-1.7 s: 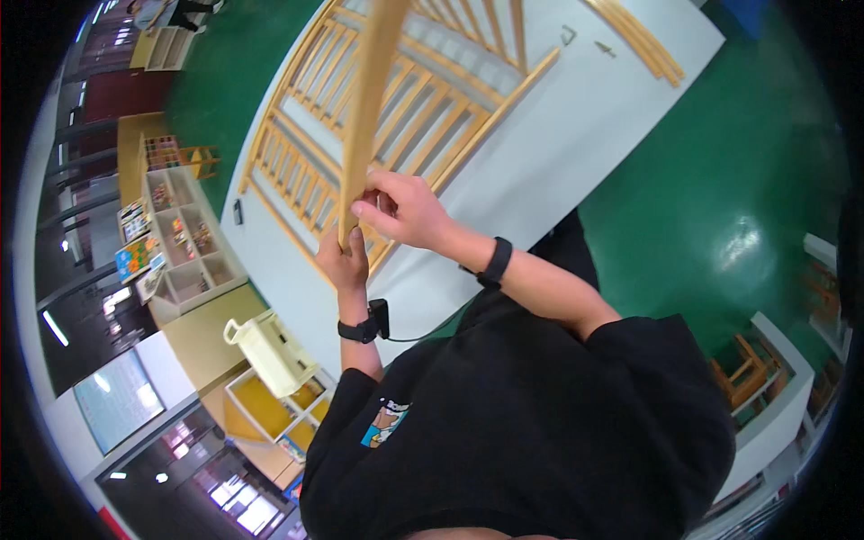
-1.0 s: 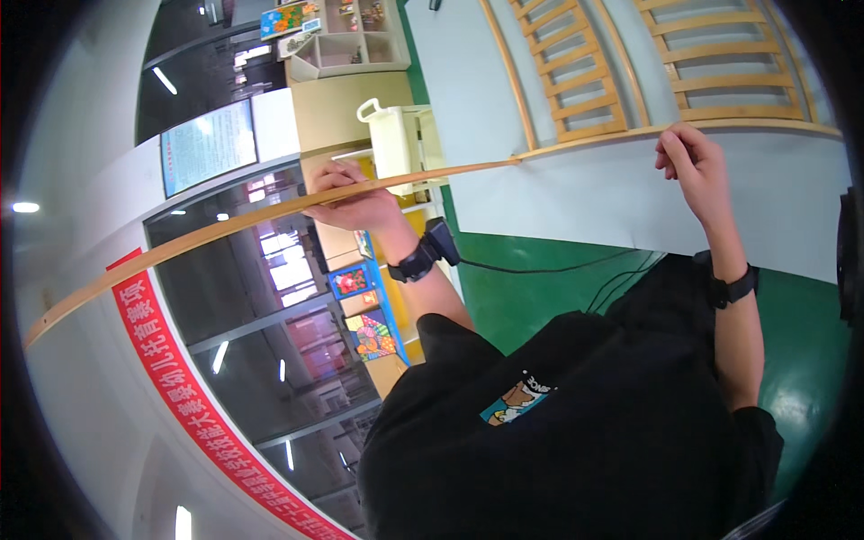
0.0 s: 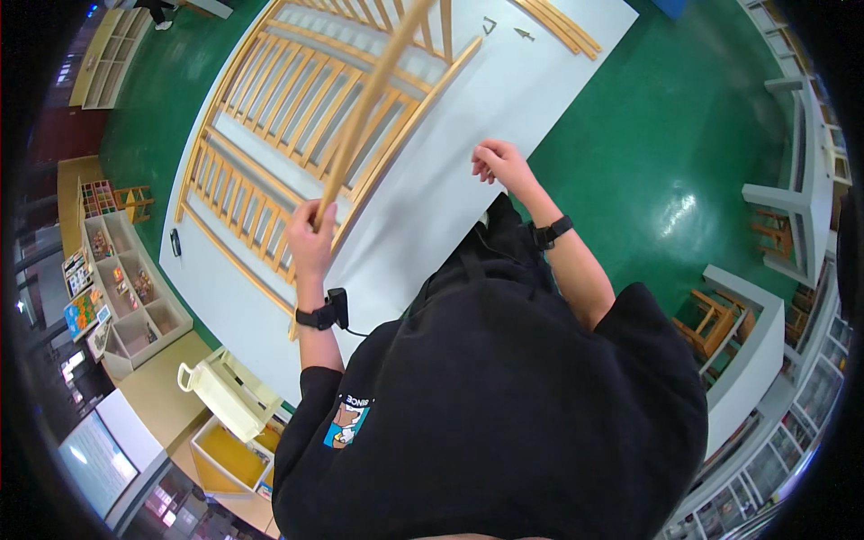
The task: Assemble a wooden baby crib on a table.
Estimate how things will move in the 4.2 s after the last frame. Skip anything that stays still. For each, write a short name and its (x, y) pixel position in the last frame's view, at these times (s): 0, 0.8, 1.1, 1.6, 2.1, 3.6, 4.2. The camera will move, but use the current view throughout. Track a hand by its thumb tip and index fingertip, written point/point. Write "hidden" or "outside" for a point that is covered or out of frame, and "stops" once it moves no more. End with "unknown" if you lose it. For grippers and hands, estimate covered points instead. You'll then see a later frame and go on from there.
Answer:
long wooden rail with white sticker: (331, 189) (384, 165) (381, 166) (358, 201) stops
left hand: (331, 201)/(325, 203) (382, 180)/(372, 183) (381, 180)/(371, 184) (363, 289)/(367, 295) (296, 324)/(291, 321) (314, 319)/(297, 324) (317, 317)/(301, 324)
right hand: (475, 148)/(473, 160) (538, 137)/(532, 148) (532, 126)/(529, 138) (424, 147)/(429, 165) (305, 298)/(316, 294) (300, 313)/(310, 302) (304, 315)/(312, 302)

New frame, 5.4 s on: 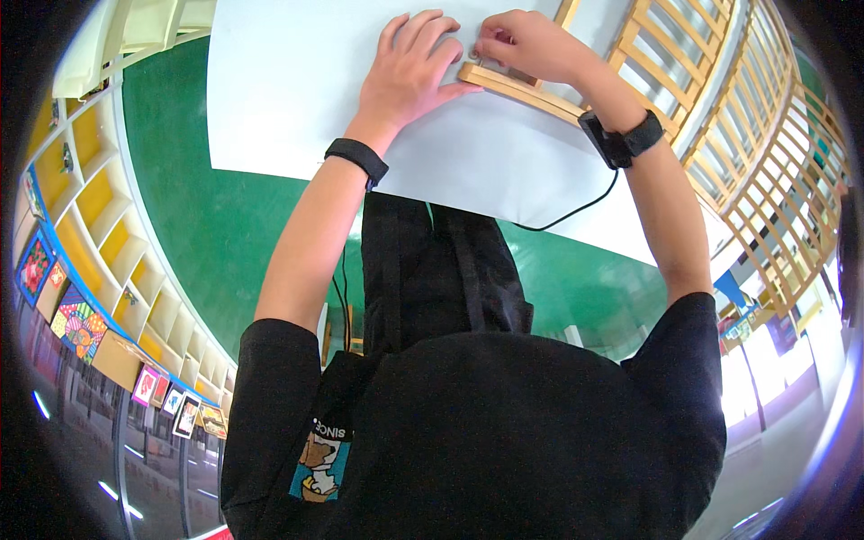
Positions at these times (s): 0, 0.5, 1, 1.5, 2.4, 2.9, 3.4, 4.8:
long wooden rail with white sticker: (689, 182) (662, 174) (667, 180) (670, 181) (669, 179) (670, 185) (661, 166) (664, 183)
small metal bolt: hidden hidden hidden hidden (469, 99) (473, 101) (467, 97) (429, 75)
left hand: (481, 81)/(456, 55) (469, 74)/(458, 53) (457, 78)/(447, 65) (475, 76)/(459, 71) (475, 75)/(459, 71) (478, 74)/(460, 73) (473, 69)/(459, 68) (422, 53)/(407, 49)
right hand: (478, 43)/(492, 45) (552, 145)/(563, 114) (472, 65)/(472, 41) (479, 59)/(472, 39) (482, 66)/(482, 45) (495, 55)/(493, 43) (578, 114)/(572, 110) (538, 98)/(543, 89)

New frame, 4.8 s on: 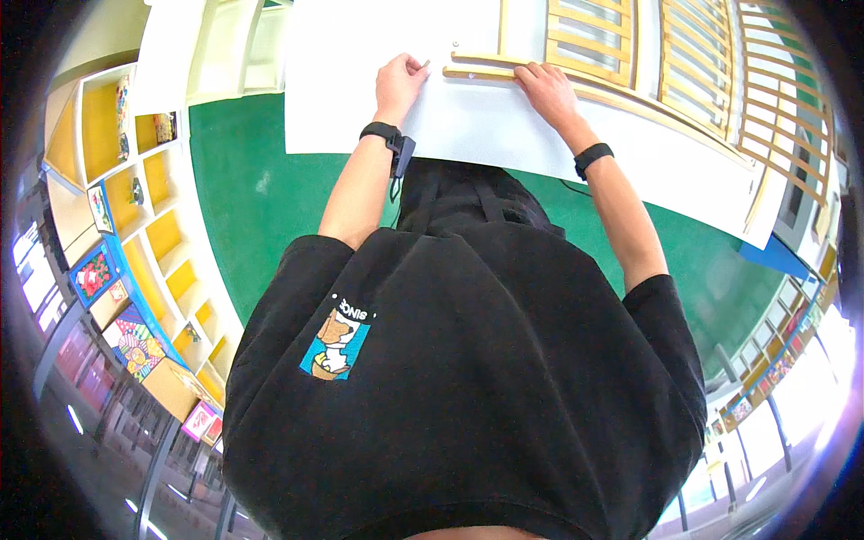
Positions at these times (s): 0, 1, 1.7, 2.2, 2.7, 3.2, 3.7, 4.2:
long wooden rail with white sticker: (655, 117) (644, 164) (446, 330) (297, 300) (179, 173) (166, 13) hidden hidden
left hand: (428, 66)/(417, 67) (406, 72)/(395, 58) (319, 176)/(327, 169) (321, 219)/(331, 214) (263, 163)/(268, 138) (194, 4)/outside unknown
right hand: (517, 75)/(519, 68) (496, 103)/(495, 95) (374, 212)/(409, 238) (292, 211)/(317, 236) (132, 124)/(157, 140) (259, 69)/(256, 69) outside unknown

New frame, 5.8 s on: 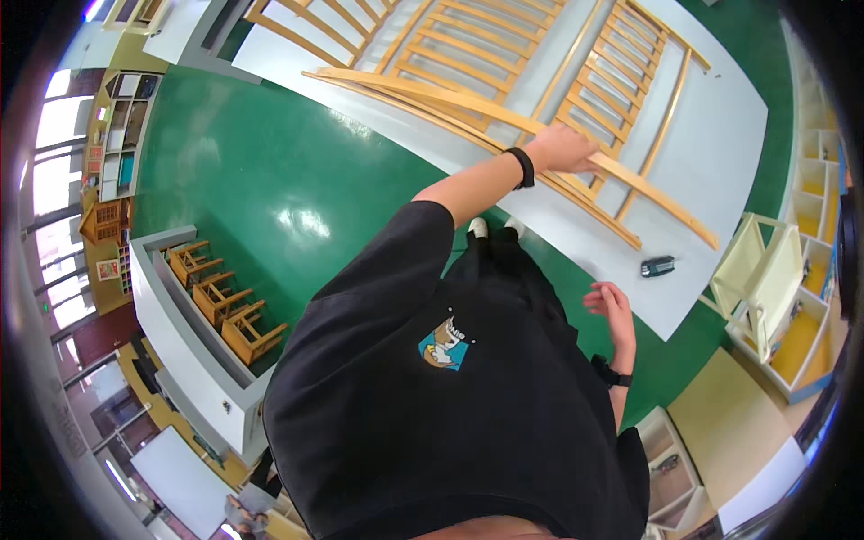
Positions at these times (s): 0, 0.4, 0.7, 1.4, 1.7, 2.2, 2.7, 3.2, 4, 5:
long wooden rail with white sticker: (506, 116) (522, 118) (536, 118) (523, 124) stops
small round metal nut: hidden hidden hidden hidden hidden hidden (629, 245) (622, 242) hidden (641, 229)
left hand: (598, 168)/(584, 146) (565, 141)/(558, 124) (557, 134)/(564, 119) (602, 229)/(612, 221) (600, 239)/(604, 236) (594, 239)/(604, 232) (597, 239)/(604, 232) (595, 241)/(604, 233) (595, 239)/(603, 232) (589, 241)/(595, 236)
right hand: (604, 283)/(593, 283) (596, 267)/(584, 272) (616, 257)/(609, 258) (624, 232)/(627, 232) (625, 245)/(629, 256) (613, 237)/(620, 243) (625, 245)/(623, 246) (624, 243)/(620, 250) (612, 231)/(621, 239) (631, 240)/(632, 239)

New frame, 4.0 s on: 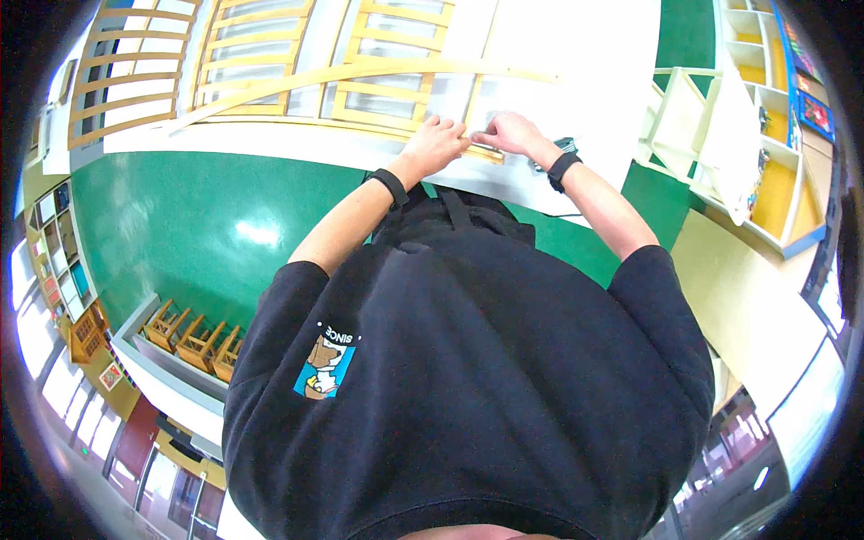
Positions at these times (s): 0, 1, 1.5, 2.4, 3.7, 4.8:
long wooden rail: (329, 124) (329, 124) (329, 124) (329, 124) (329, 124) (312, 134)
small metal bolt: hidden hidden hidden (483, 174) (494, 171) (525, 128)
left hand: (459, 151)/(465, 140) (453, 155)/(458, 147) (452, 154)/(462, 143) (480, 161)/(488, 154) (481, 151)/(490, 146) (297, 135)/(297, 127)
right hand: (479, 134)/(497, 137) (503, 135)/(508, 133) (481, 170)/(491, 151) (490, 165)/(485, 167) (489, 168)/(493, 173) (478, 173)/(486, 157)

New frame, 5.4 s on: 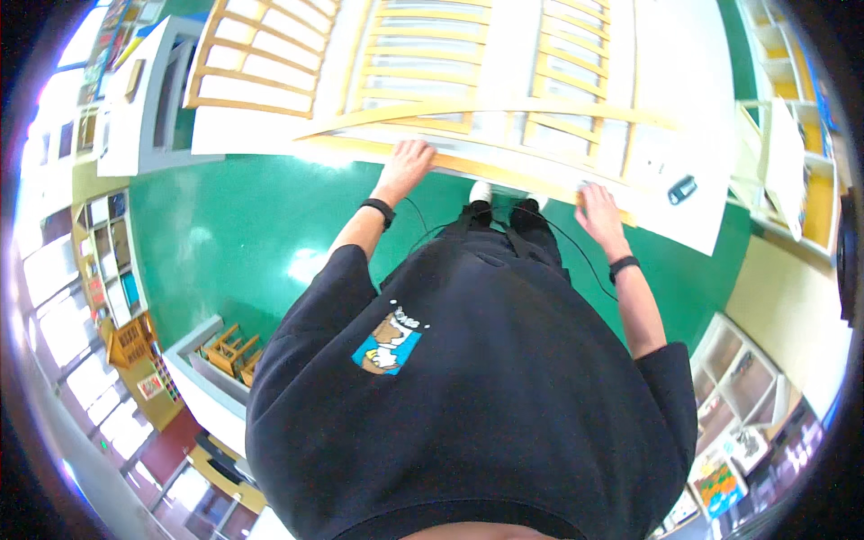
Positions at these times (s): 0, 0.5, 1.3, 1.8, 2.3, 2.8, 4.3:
long wooden rail with white sticker: (486, 104) (486, 104) (482, 112) (485, 120) (475, 123) (476, 158) (471, 140)
long wooden rail: (466, 166) (491, 187) outside (601, 8) (627, 32) stops
left hand: (431, 164)/(431, 148) (535, 214)/(532, 192) (465, 120)/(464, 96) (453, 117)/(458, 100) (452, 120)/(457, 110) (430, 155)/(434, 138) (429, 135)/(426, 123)
right hand: (579, 205)/(582, 185) (656, 259)/(671, 247) (705, 132)/(714, 144) (688, 111)/(699, 113) (683, 142)/(679, 137) (688, 209)/(694, 197) (652, 194)/(657, 193)

